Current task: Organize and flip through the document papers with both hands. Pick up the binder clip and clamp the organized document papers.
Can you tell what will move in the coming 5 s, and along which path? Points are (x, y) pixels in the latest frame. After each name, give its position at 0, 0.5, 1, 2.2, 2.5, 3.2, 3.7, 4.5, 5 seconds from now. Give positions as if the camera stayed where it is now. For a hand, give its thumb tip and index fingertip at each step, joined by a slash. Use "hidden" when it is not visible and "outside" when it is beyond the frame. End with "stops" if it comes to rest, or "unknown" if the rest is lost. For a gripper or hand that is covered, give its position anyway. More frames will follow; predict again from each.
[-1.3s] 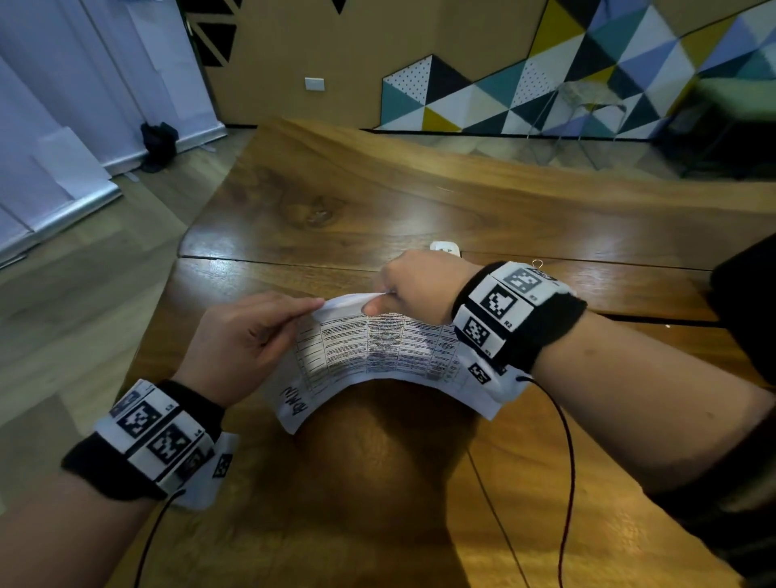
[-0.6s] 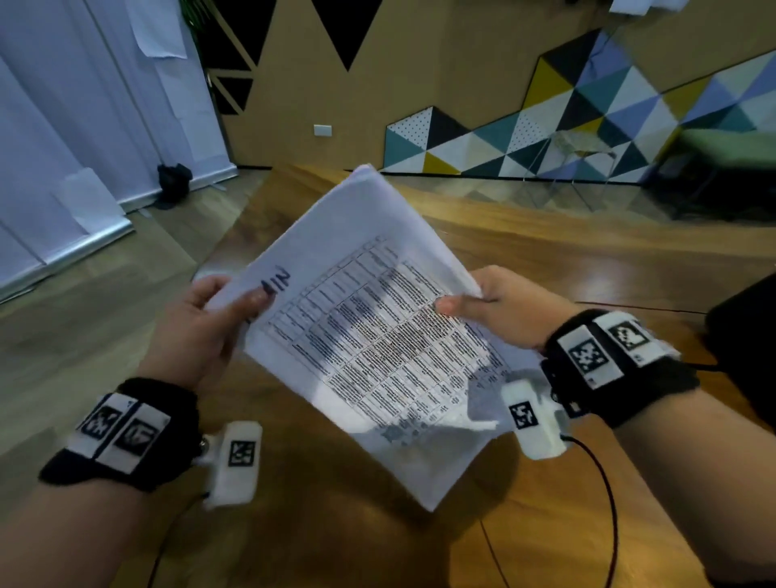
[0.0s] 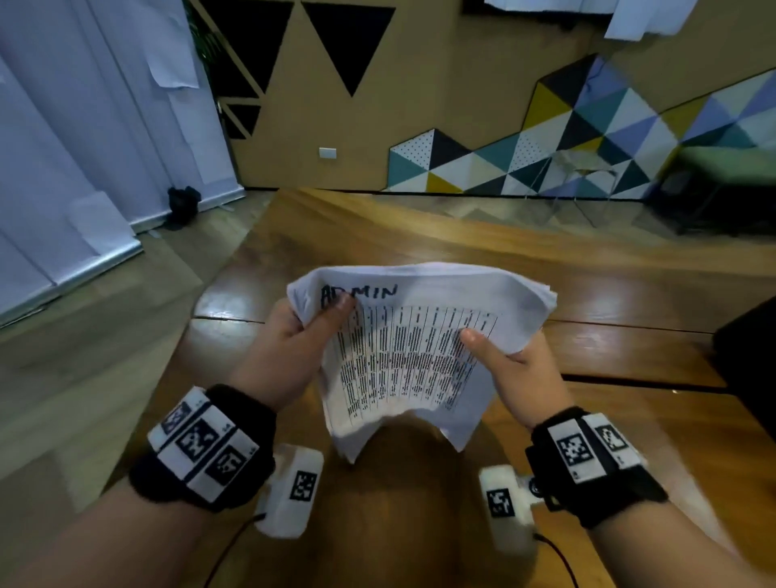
stack of printed papers marked ADMIN: (406, 352) (413, 361) (417, 360) (421, 335) (424, 343) (416, 358) (411, 365) (406, 370) (405, 364)
black binder clip: hidden (535, 339) (535, 339) (535, 339) (521, 356) (521, 173) (416, 260) (422, 299) (424, 294)
left hand: (353, 294)/(367, 301) (380, 284)/(398, 258) (389, 279)/(395, 281) (379, 270)/(388, 272) (380, 274)/(389, 276) (388, 277)/(396, 276) (386, 277)/(388, 280) (390, 280)/(376, 281) (344, 278)/(353, 284)
right hand: (463, 333)/(455, 318) (461, 346)/(456, 332) (456, 346)/(449, 339) (522, 346)/(526, 345) (519, 367)/(528, 368) (572, 184)/(559, 150) (433, 259)/(433, 220) (415, 286)/(426, 238) (435, 290)/(427, 232)

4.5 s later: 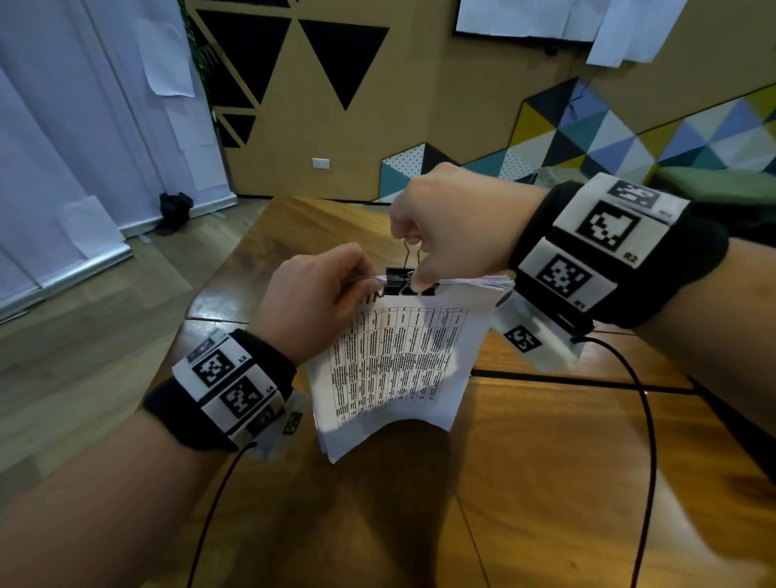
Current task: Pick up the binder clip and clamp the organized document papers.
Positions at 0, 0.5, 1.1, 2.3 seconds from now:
stack of printed papers marked ADMIN: (394, 360) (394, 357) (334, 441) (350, 432)
black binder clip: (406, 281) (408, 278) (335, 325) (337, 324)
left hand: (381, 278)/(368, 280) (338, 277)/(347, 283) (288, 318)/(299, 329) (296, 369)/(300, 345)
right hand: (403, 283)/(413, 241) (420, 288)/(414, 236) (406, 352)/(413, 365) (414, 346)/(415, 349)

